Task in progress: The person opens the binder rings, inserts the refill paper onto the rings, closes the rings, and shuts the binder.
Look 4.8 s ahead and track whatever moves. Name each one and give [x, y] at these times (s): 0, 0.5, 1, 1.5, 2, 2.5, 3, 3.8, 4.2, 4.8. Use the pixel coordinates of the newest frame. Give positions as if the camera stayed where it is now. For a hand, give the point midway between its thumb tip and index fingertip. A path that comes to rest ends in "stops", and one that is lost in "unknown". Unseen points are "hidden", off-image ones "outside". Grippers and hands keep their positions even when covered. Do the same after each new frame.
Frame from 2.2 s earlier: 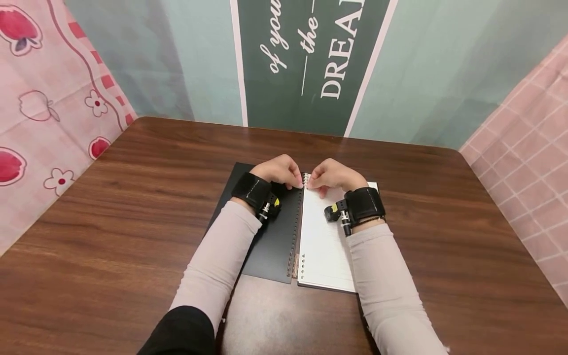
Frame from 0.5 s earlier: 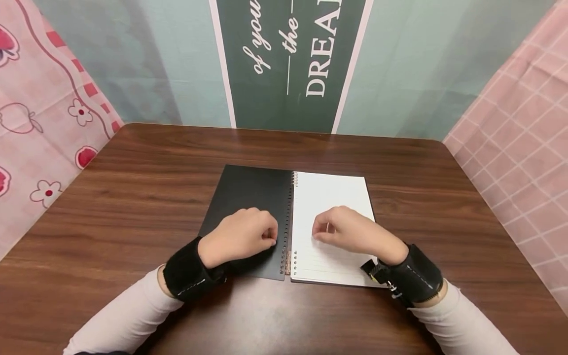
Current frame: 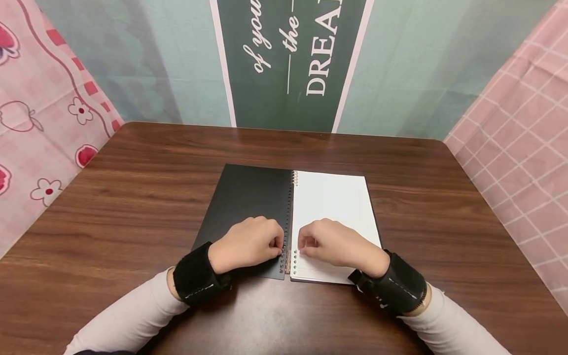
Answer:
left hand: [278, 255] [275, 250] [274, 250] [282, 253] [282, 253] [278, 254] [276, 266] [281, 273] stops
right hand: [311, 255] [309, 254] [307, 254] [308, 254] [305, 252] [308, 253] [312, 267] [303, 275] [305, 274] [309, 272]

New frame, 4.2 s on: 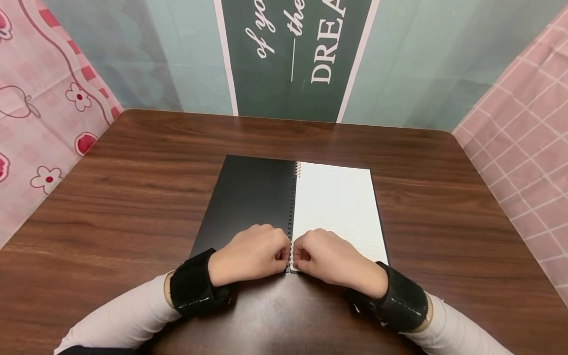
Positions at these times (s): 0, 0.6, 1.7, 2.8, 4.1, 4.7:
left hand: [284, 267] [282, 266] [240, 233] [213, 249] [217, 244] [206, 244]
right hand: [308, 268] [311, 267] [340, 207] [361, 185] stops

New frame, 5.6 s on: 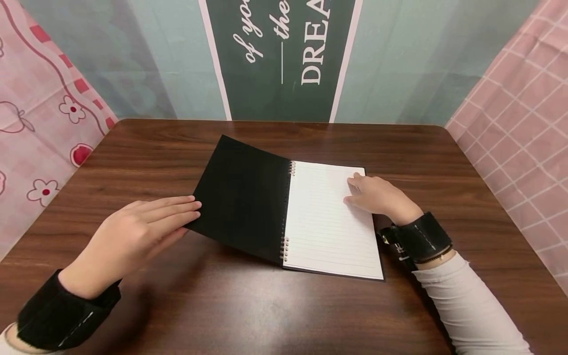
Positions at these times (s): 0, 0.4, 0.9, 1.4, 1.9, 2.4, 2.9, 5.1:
black ring binder with lined paper: [288, 212] [288, 210] [292, 208] [298, 205] [305, 204] [317, 206] [329, 207] [337, 210]
left hand: [196, 225] [198, 218] [212, 214] [230, 213] [252, 215] [275, 220] [302, 226] [389, 231]

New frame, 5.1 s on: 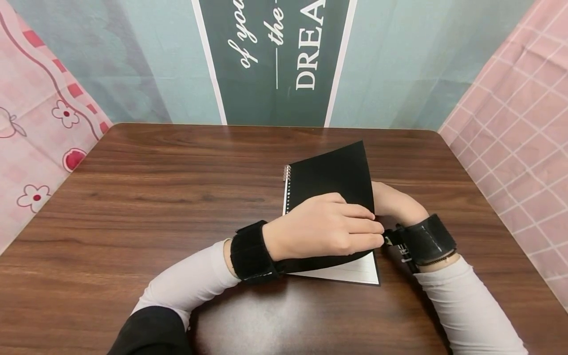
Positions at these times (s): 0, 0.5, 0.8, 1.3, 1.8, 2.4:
left hand: [381, 235] [387, 236] [389, 239] [389, 254] [386, 267] [387, 275]

